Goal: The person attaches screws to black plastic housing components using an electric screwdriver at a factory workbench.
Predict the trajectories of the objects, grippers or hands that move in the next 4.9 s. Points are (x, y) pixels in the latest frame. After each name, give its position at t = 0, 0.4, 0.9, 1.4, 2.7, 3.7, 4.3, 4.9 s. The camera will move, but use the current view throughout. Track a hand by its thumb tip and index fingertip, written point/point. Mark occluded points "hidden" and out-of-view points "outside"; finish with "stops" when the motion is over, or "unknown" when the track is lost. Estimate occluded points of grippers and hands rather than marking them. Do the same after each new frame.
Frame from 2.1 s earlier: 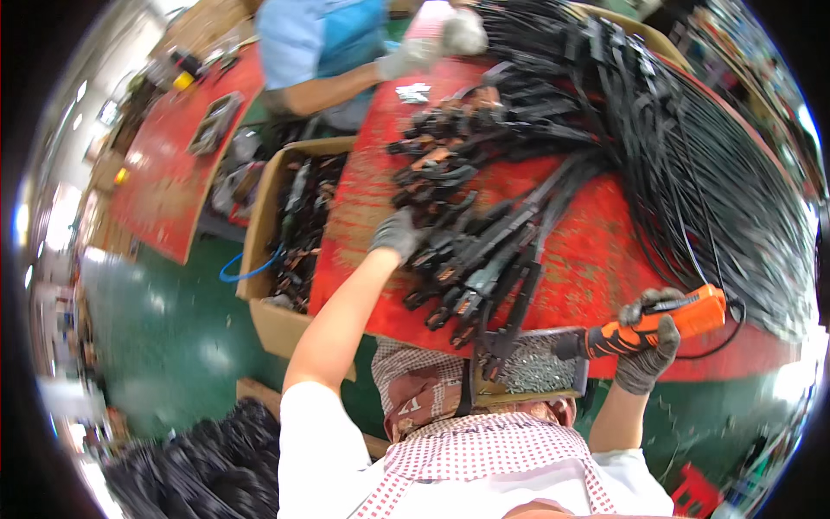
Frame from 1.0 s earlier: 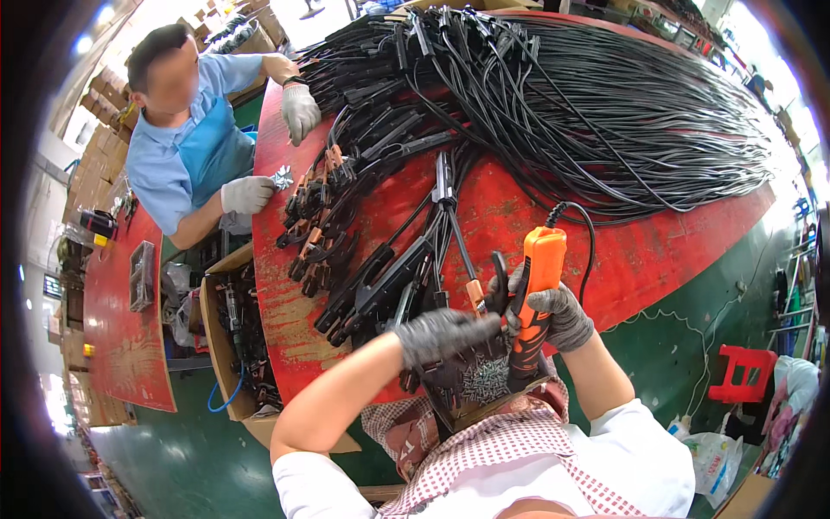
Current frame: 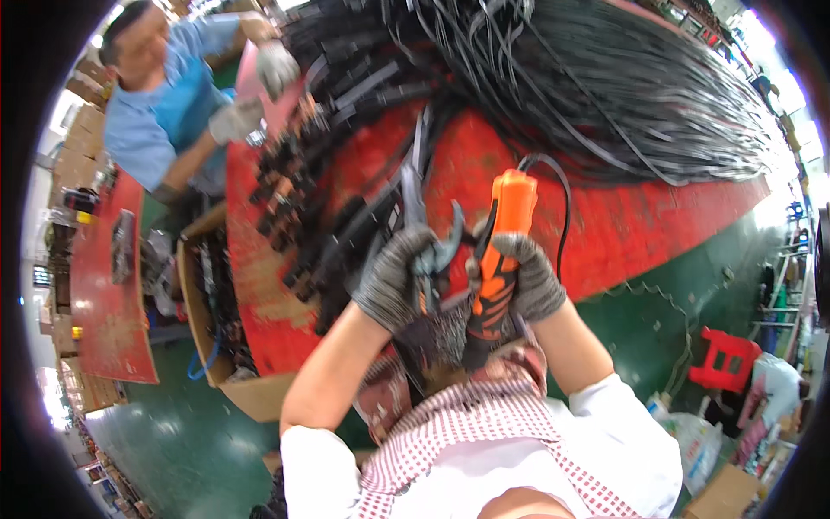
orange electric screwdriver: (499, 266) (554, 308) (537, 308) (529, 302) (524, 237) (486, 239) (559, 253) (568, 258)
black electrode holder with cable: (424, 257) (383, 252) (397, 259) (401, 261) (406, 248) (408, 246) (360, 243) hidden
black electrode holder with cable: hidden hidden hidden hidden (282, 228) (282, 228) (282, 193) (360, 223)
left hand: (421, 232)/(437, 236) (356, 245)/(413, 236) (384, 258)/(402, 262) (387, 267)/(399, 264) (381, 268)/(409, 280) (391, 264)/(402, 262) (293, 195)/(273, 184) (371, 218)/(383, 228)
right hand: (511, 237)/(488, 231) (567, 307)/(564, 266) (528, 317)/(534, 274) (518, 312)/(524, 269) (568, 218)/(559, 172) (501, 258)/(477, 187) (583, 244)/(577, 204) (572, 252)/(565, 222)

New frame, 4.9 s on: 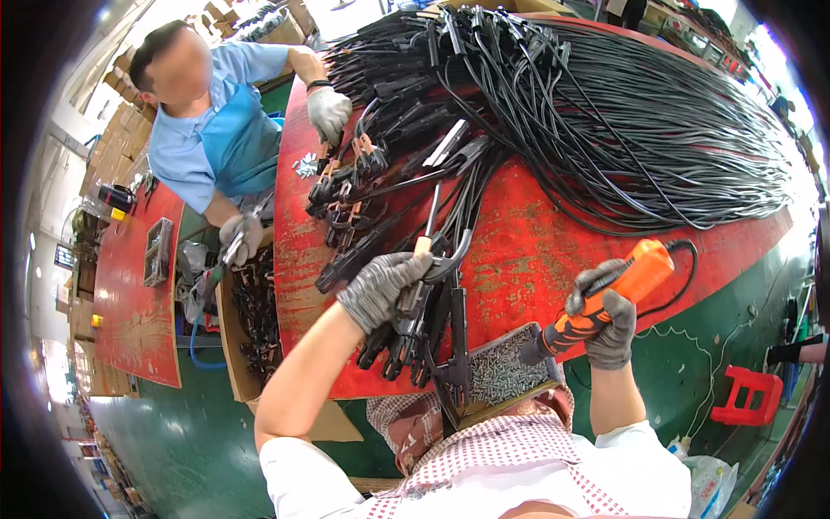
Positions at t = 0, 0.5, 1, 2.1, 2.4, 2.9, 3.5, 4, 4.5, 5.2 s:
orange electric screwdriver: (604, 302) (516, 275) (521, 294) (553, 274) (558, 271) (540, 278) (600, 313) (593, 333) (590, 329) (581, 280)
black electrode holder with cable: (420, 262) (461, 274) (471, 288) (499, 273) (491, 273) (482, 267) (454, 265) (451, 272) stops
left hand: (427, 258)/(435, 267) (434, 227)/(422, 211) (376, 148)/(365, 151) (474, 158)/(465, 175) (484, 182)/(478, 198) (481, 229)/(487, 237) (444, 267)/(487, 269) (440, 266)/(460, 278) (440, 283)/(465, 288) (430, 281)/(459, 296)
right hand: (609, 298)/(603, 270) (520, 252)/(499, 248) (528, 279)/(502, 270) (565, 249)/(541, 245) (572, 248)/(543, 240) (549, 248)/(526, 245) (607, 297)/(596, 276) (585, 333)/(596, 296) (580, 331)/(592, 295) (633, 273)/(631, 219)

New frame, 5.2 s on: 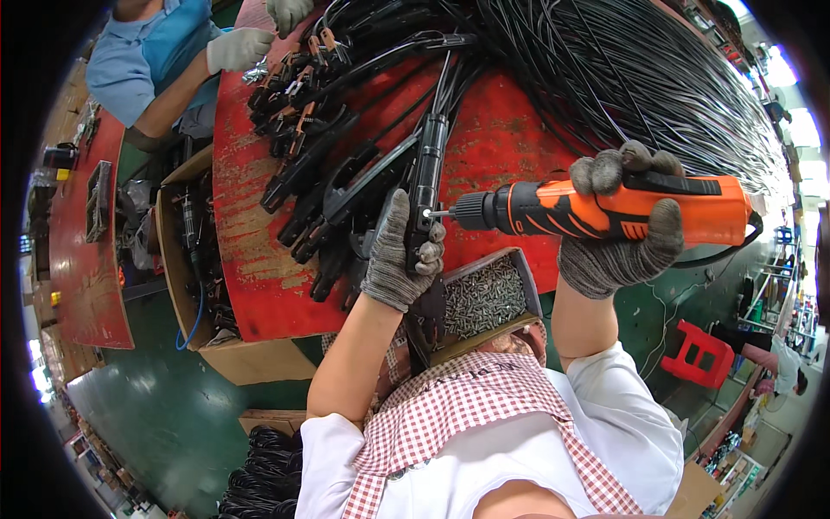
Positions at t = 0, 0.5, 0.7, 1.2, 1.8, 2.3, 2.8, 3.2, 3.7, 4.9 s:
orange electric screwdriver: (603, 210) (592, 201) (595, 204) (592, 207) (593, 208) (580, 138) (568, 146) (606, 187) (613, 218) (587, 261)
black electrode holder with cable: (425, 188) (424, 188) (425, 188) (423, 190) (423, 187) (428, 189) (427, 188) (427, 176) (335, 163) (335, 163)
black electrode holder with cable: (298, 134) (298, 134) (298, 134) (298, 134) (298, 134) (298, 134) (298, 134) (298, 134) (304, 122) (585, 265)
left hand: (395, 195)/(431, 213) (403, 198)/(428, 213) (420, 206)/(426, 206) (420, 209)/(426, 210) (412, 200)/(427, 210) (408, 194)/(427, 214) (412, 191)/(429, 205) (417, 179)/(426, 197) (294, 140)/(289, 121) (428, 75)/(458, 96)
right hand: (669, 216)/(670, 153) (647, 202)/(636, 144) (647, 202)/(640, 148) (636, 207)/(631, 149) (632, 209)/(637, 152) (538, 167)/(537, 115) (504, 191)/(499, 145) (648, 189)/(641, 130) (645, 210)/(640, 174) (584, 284)/(561, 253)

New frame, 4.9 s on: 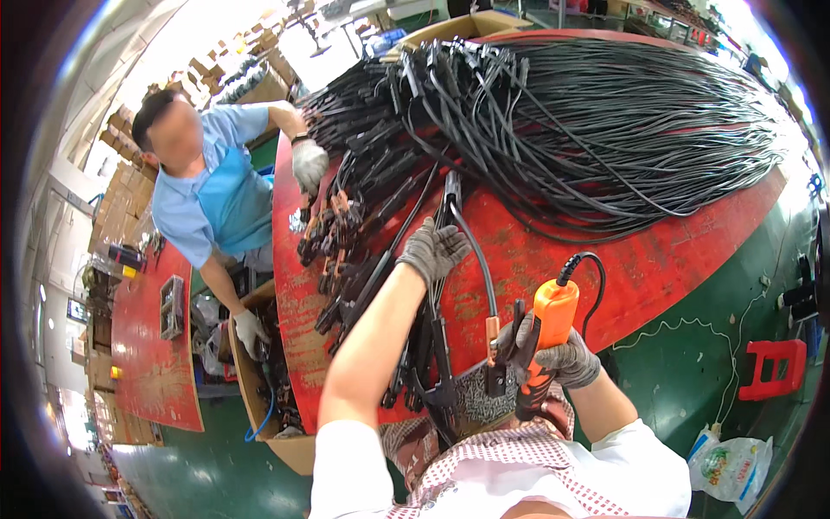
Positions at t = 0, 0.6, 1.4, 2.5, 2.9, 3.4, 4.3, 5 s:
orange electric screwdriver: (545, 344) (548, 347) (558, 343) (539, 361) (537, 361) (540, 358) (501, 337) (462, 345)
black electrode holder with cable: (495, 350) (488, 349) (437, 339) (423, 344) (424, 343) (425, 340) (437, 341) (445, 340)
left hand: (426, 216)/(453, 228) (445, 218)/(453, 224) (402, 328)/(446, 328) (402, 349)/(424, 370) (405, 352)/(430, 354) (406, 349)/(430, 352) (420, 354)/(442, 366) (424, 351)/(450, 355)
right hand: (542, 363)/(523, 343) (556, 337)/(530, 327) (560, 335)/(544, 318) (524, 367)/(533, 335) (520, 370)/(529, 337) (553, 360)/(556, 319) (538, 333)/(525, 281) (473, 362)/(464, 308)

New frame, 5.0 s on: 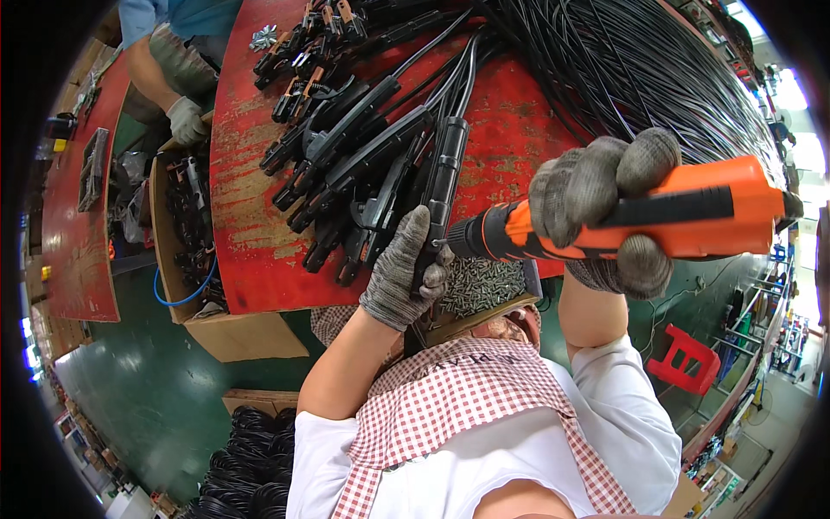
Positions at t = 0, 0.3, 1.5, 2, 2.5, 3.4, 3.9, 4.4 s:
orange electric screwdriver: (620, 218) (619, 217) (621, 226) (625, 219) (626, 227) (623, 250) (615, 223) (592, 210)
black electrode holder with cable: (438, 202) (443, 201) (335, 148) stops
black electrode holder with cable: (305, 96) (305, 96) (305, 95) (298, 129) (303, 120) (295, 123) (291, 133) (279, 136)
black electrode holder with cable: hidden hidden hidden (272, 76) (272, 76) (272, 76) (266, 81) (280, 111)
left hand: (415, 211)/(448, 224) (422, 211)/(452, 223) (310, 112)/(278, 100) (264, 108)/(247, 116) (312, 107)/(295, 108) (310, 119)/(287, 128) (273, 85)/(252, 89) (290, 122)/(279, 136)
right hand: (637, 252)/(642, 162) (618, 276)/(623, 180) (648, 229)/(645, 185) (637, 213)/(633, 181) (635, 222)/(630, 191) (639, 238)/(634, 212) (633, 210)/(625, 182) (599, 197)/(593, 178)

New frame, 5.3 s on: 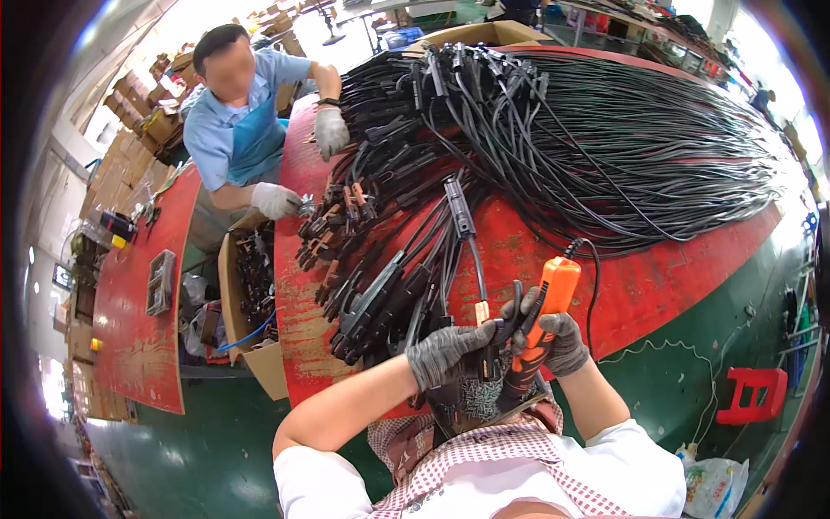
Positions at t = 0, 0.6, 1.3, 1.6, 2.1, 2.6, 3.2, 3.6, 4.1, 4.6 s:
orange electric screwdriver: (541, 324) (528, 329) (517, 317) (554, 311) (557, 349) (540, 358) (535, 352) (556, 342) (519, 330) (516, 327)
black electrode holder with cable: (485, 330) (480, 328) (453, 315) (433, 318) (400, 316) (423, 334) stops
left hand: (484, 322)/(497, 332) (477, 237)/(476, 253) (463, 285)/(484, 310) (417, 305)/(451, 306) (383, 313)/(413, 318) (406, 334)/(431, 339) (409, 336)/(433, 337) (407, 334)/(431, 342) (411, 334)/(435, 349) (419, 340)/(433, 350)
right hand: (545, 323)/(527, 308) (539, 316)/(520, 304) (519, 307)/(506, 300) (569, 285)/(553, 273) (575, 355)/(569, 307) (533, 365)/(534, 328) (537, 357)/(531, 322) (618, 338)/(594, 281) (570, 329)/(554, 272) (558, 325)/(546, 268)

